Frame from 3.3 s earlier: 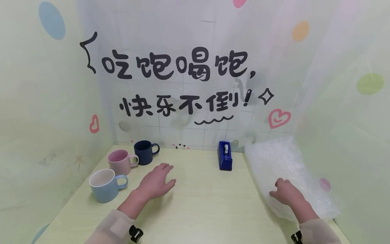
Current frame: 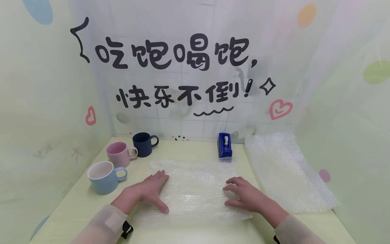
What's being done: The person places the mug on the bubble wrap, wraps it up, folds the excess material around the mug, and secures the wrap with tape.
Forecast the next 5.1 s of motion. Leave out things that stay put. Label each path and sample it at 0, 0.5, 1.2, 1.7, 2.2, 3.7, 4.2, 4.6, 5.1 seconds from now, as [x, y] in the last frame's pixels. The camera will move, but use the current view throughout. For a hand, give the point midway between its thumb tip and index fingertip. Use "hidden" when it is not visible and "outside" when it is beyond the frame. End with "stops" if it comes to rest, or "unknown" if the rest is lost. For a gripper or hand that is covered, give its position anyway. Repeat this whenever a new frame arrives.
light blue mug: [104, 178] [104, 178] [104, 178] [104, 178] [107, 179] [175, 169] [196, 179] stops
left hand: [163, 192] [165, 194] [164, 191] [131, 161] [101, 163] [175, 163] [194, 172] stops

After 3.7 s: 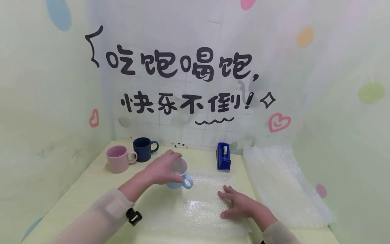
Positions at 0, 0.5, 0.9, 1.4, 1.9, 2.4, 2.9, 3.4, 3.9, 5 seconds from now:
light blue mug: [177, 174] [197, 185] stops
left hand: [176, 169] [194, 178] [196, 178] [194, 179] [194, 180] [194, 180] [194, 180] [194, 180] [194, 180] [164, 164]

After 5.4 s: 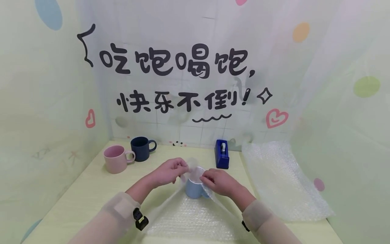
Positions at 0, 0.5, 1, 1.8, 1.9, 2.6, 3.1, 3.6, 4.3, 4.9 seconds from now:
bubble wrap sheet: [194, 201] [195, 202] [195, 202] [195, 202] [195, 202] [199, 200] [200, 201] [199, 202] [204, 193] [198, 185]
left hand: [182, 169] [183, 172] [184, 179] [184, 179] [184, 179] [187, 181] [189, 181] [189, 179] [189, 181] [187, 183]
right hand: [197, 181] [197, 181] [198, 180] [197, 179] [197, 179] [195, 174] [195, 175] [191, 188] [189, 218] [188, 170]

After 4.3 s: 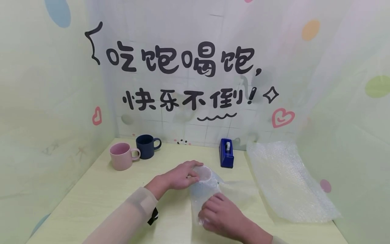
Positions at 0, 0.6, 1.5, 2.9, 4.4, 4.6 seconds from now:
bubble wrap sheet: [209, 192] [203, 184] [201, 185] [205, 182] [203, 192] [203, 192]
right hand: [195, 217] [193, 168] [197, 182] [210, 174] [199, 225] [196, 224]

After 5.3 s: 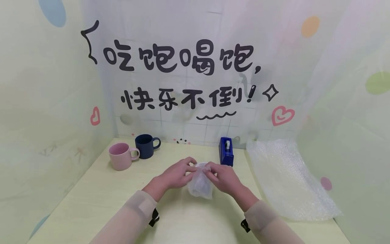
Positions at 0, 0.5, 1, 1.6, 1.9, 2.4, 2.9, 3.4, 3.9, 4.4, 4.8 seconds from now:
left hand: [193, 171] [195, 173] [195, 173] [196, 174] stops
right hand: [201, 173] [202, 170] [199, 179] [198, 180] [198, 180] [199, 179] [198, 180] [199, 180] [220, 152] [224, 152] [223, 150]

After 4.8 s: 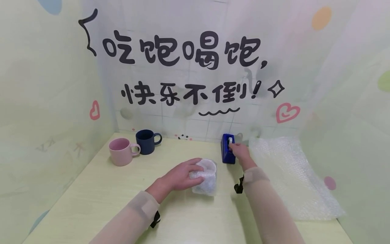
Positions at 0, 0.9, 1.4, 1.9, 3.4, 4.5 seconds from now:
strip of clear tape: hidden [231, 149] [233, 151] [234, 154] [227, 182] [228, 172]
right hand: [225, 147] [224, 154] [229, 157] [232, 162] [225, 181] [222, 160]

